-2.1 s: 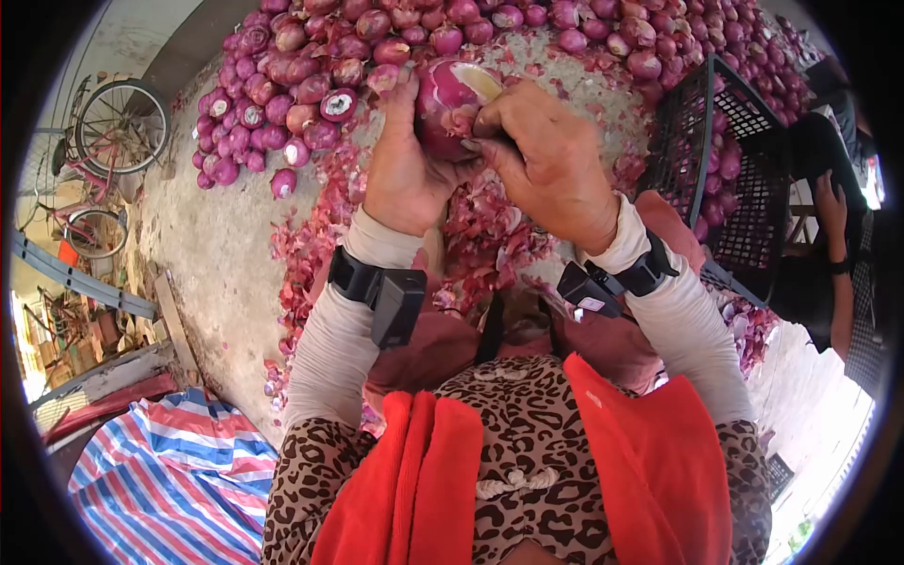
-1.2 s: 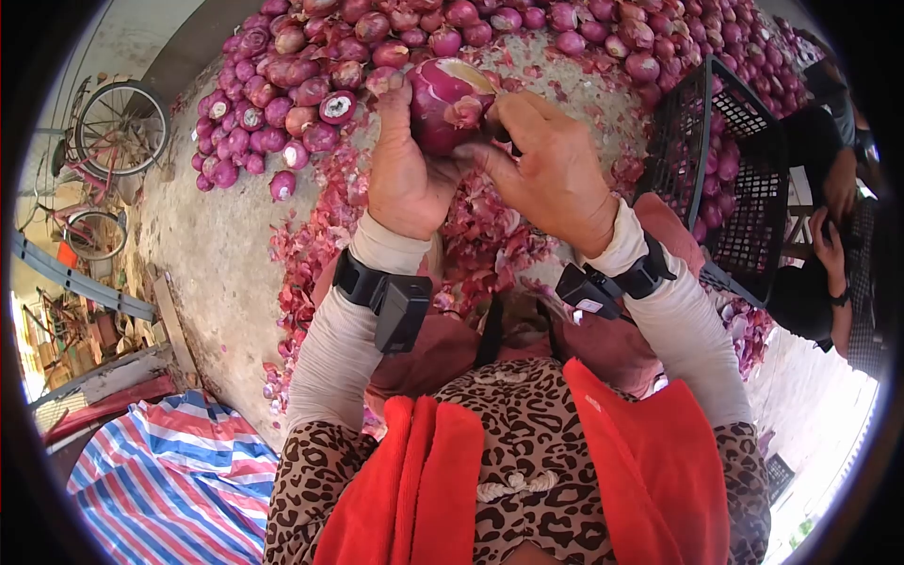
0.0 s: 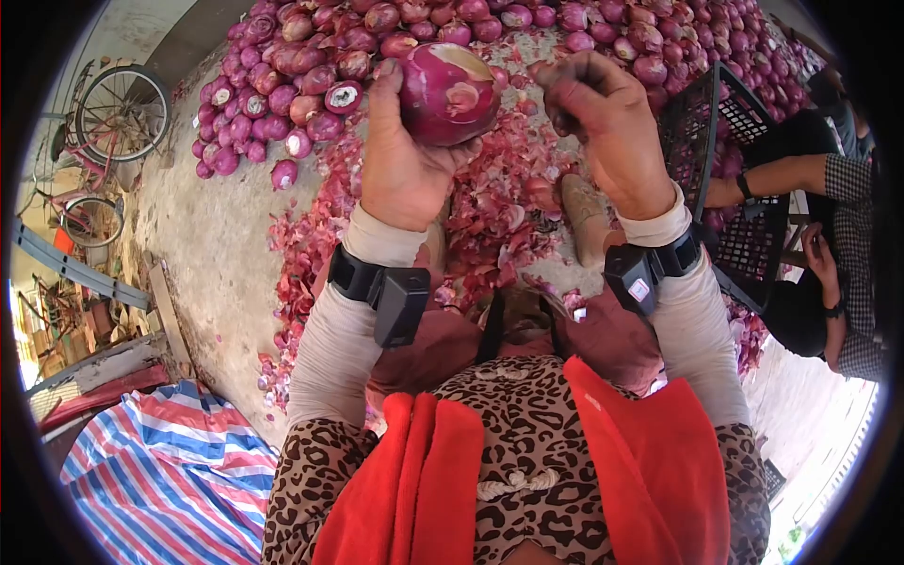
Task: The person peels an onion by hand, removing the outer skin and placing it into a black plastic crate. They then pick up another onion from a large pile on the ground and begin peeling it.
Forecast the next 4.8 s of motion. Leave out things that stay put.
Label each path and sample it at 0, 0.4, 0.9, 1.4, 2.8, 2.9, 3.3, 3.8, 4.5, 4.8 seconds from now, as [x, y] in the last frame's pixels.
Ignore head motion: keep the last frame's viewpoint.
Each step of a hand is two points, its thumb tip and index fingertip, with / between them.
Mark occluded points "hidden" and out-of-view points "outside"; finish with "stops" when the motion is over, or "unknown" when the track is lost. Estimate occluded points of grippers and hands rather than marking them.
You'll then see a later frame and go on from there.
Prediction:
large red onion with a pale exposed patch: [448, 95] [446, 89] [480, 109] [482, 113] [496, 110] stops
left hand: [383, 66]/[435, 66] [361, 64]/[439, 55] [413, 63]/[493, 74] [418, 62]/[497, 76] [472, 92]/[490, 71] [497, 107]/[494, 69] [496, 110]/[481, 66] [476, 92]/[479, 63] [488, 106]/[471, 61] [496, 106]/[480, 62]
right hand: [547, 81]/[544, 78] [532, 124]/[529, 87] [530, 140]/[526, 107] [524, 149]/[524, 107] [545, 137]/[545, 93] [542, 130]/[544, 88] [534, 132]/[542, 100] [547, 127]/[546, 92] [547, 128]/[549, 100] [547, 128]/[552, 101]

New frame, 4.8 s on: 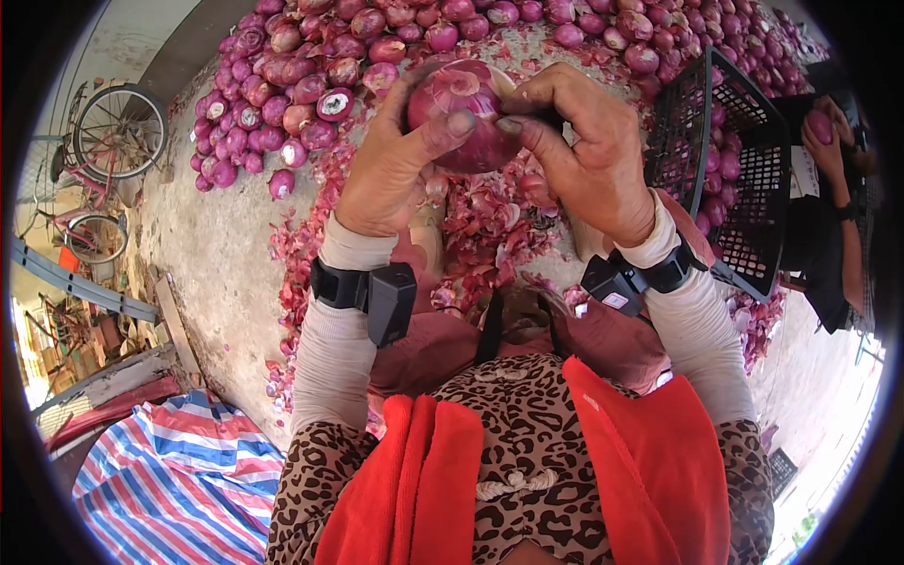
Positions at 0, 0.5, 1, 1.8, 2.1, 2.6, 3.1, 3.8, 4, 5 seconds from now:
left hand: [460, 113]/[449, 67] [459, 109]/[438, 65] [414, 92]/[440, 63] [428, 108]/[437, 65] [438, 116]/[434, 59] [433, 102]/[431, 58] [438, 109]/[427, 59] [419, 103]/[422, 65] [414, 100]/[423, 65] [467, 115]/[441, 66]
right hand: [517, 130]/[518, 101] [525, 127]/[515, 92] [527, 103]/[527, 83] [508, 139]/[524, 106] [522, 138]/[523, 113] [529, 125]/[531, 100] [515, 130]/[515, 105] [522, 112]/[523, 86] [512, 126]/[513, 92] [519, 129]/[513, 105]

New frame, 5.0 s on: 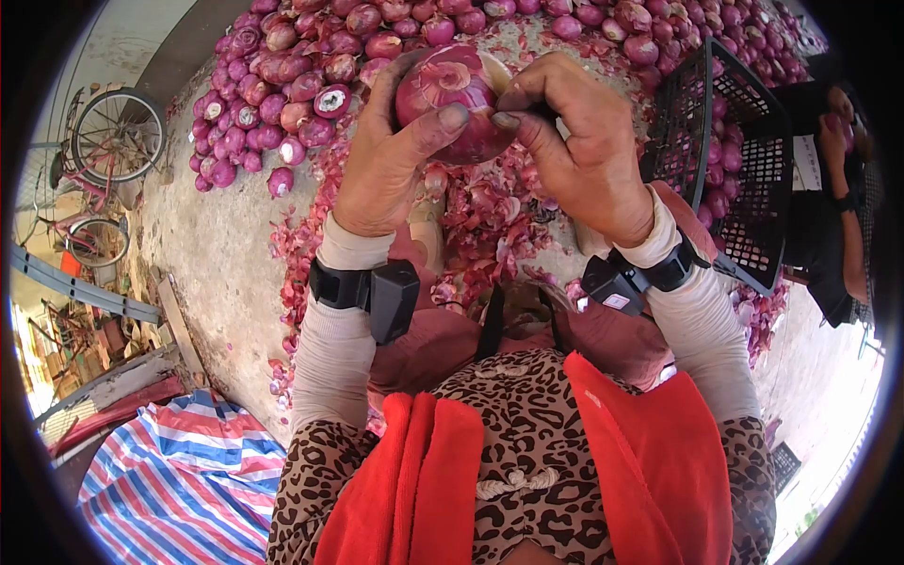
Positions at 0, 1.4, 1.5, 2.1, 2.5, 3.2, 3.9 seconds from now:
left hand: [458, 109]/[433, 60] [421, 81]/[422, 55] [394, 78]/[424, 59] [356, 73]/[418, 61] [390, 81]/[431, 63] [361, 70]/[428, 64] [408, 76]/[437, 58]
right hand: [513, 121]/[506, 97] [511, 112]/[514, 91] [518, 95]/[530, 65] [510, 135]/[517, 108] [522, 142]/[530, 120] [510, 131]/[512, 89] [507, 141]/[517, 122]

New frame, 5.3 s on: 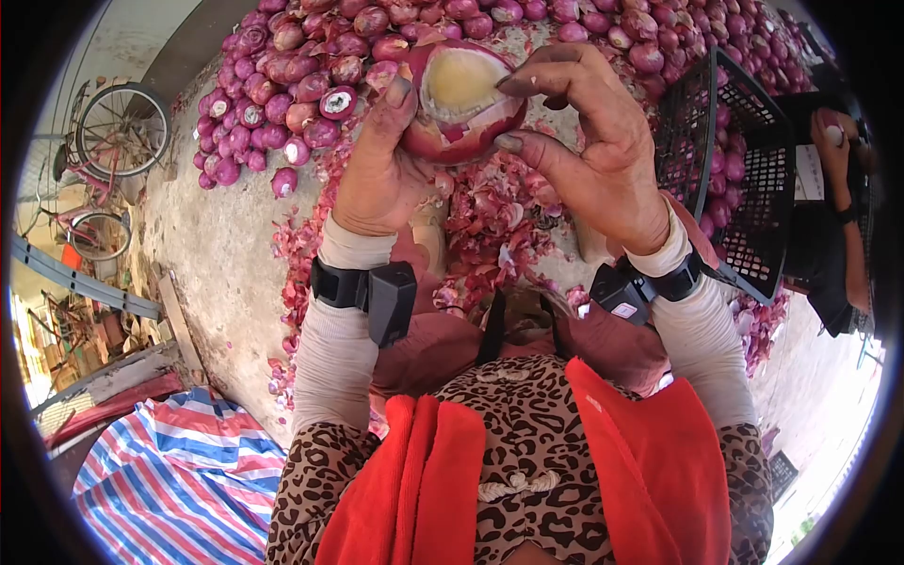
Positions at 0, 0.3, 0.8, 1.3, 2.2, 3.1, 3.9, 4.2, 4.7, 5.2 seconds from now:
large red onion with a pale exposed patch: [460, 102] [467, 102] [470, 105] [470, 115] [470, 110] [463, 108] [454, 106] [450, 102] [436, 96] [438, 95]
left hand: [392, 96]/[444, 68] [399, 84]/[435, 56] [407, 82]/[450, 59] [426, 92]/[448, 70] [420, 85]/[454, 62] [438, 89]/[436, 71] [442, 94]/[439, 79] [427, 83]/[432, 74] [449, 92]/[401, 68] [473, 100]/[396, 65]
right hand: [517, 144]/[516, 85] [523, 139]/[527, 97] [521, 143]/[523, 110] [524, 152]/[526, 121] [520, 144]/[525, 116] [520, 140]/[531, 115] [517, 130]/[524, 109] [513, 135]/[514, 109] [504, 125]/[519, 109] [512, 121]/[523, 110]

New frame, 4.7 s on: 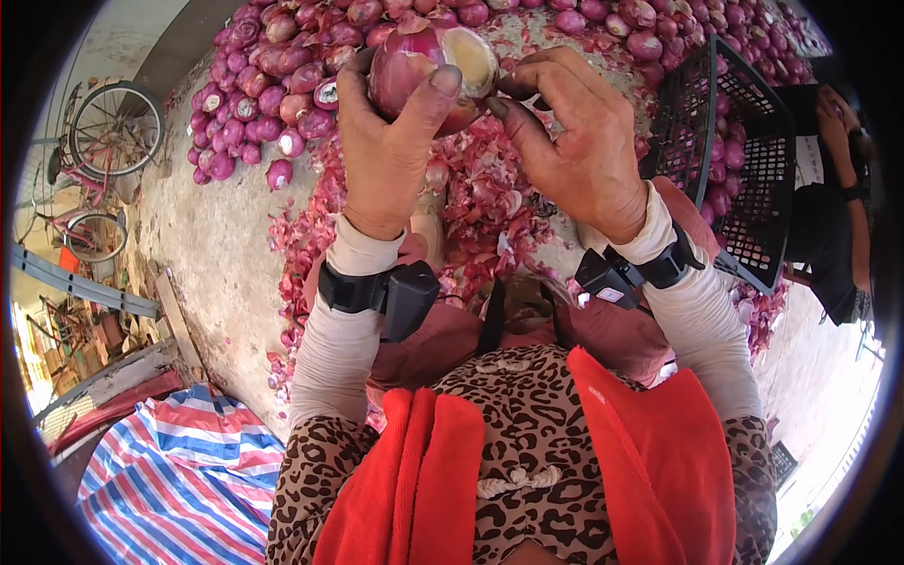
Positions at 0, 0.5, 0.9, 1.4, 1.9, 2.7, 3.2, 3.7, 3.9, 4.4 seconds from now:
large red onion with a pale exposed patch: [434, 78] [435, 77] [445, 80] [437, 78] [438, 77] [443, 81] [461, 96] [458, 85] stops
left hand: [448, 73]/[397, 51] [473, 81]/[392, 48] [437, 77]/[403, 52] [441, 68]/[397, 55] [481, 84]/[394, 46] [453, 79]/[409, 52] [358, 66]/[422, 49] [370, 67]/[431, 49] [380, 59]/[435, 46] [390, 59]/[438, 44]
right hand: [505, 107]/[520, 91] [513, 103]/[524, 92] [546, 67]/[548, 50] [510, 98]/[522, 87] [524, 100]/[520, 91] [524, 90]/[535, 83] [572, 54]/[575, 44] [569, 73]/[553, 54] [538, 77]/[539, 52] [511, 108]/[514, 82]

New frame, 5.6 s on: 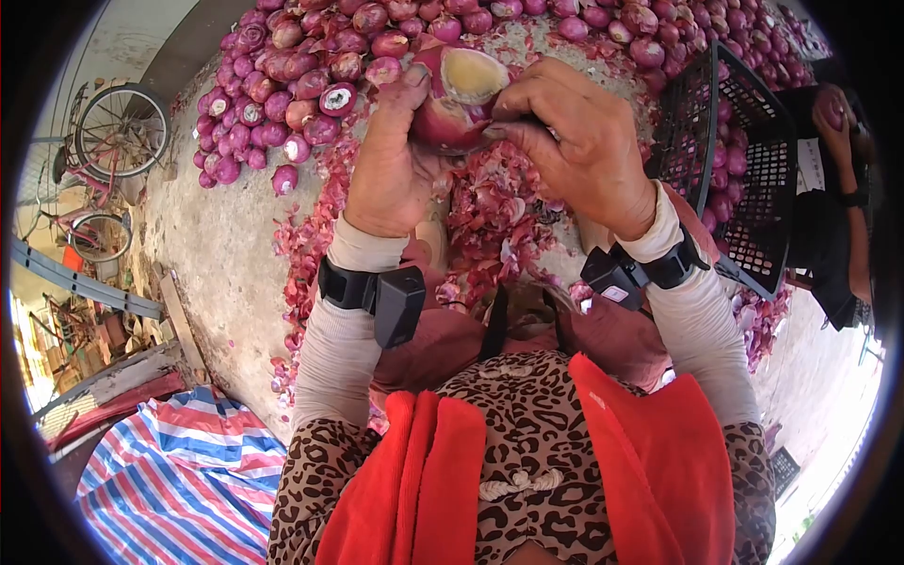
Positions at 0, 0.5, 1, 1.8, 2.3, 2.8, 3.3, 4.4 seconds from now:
left hand: [410, 74]/[446, 60] [406, 73]/[436, 59] [417, 76]/[419, 57] [396, 81]/[421, 51] [423, 83]/[430, 56] [443, 90]/[419, 57] [450, 93]/[420, 63] [419, 83]/[447, 71]
right hand: [512, 131]/[511, 111] [521, 123]/[521, 104] [514, 120]/[520, 103] [519, 105]/[523, 79] [497, 136]/[479, 105] [508, 132]/[490, 112] [501, 136]/[494, 115] [500, 136]/[486, 109]

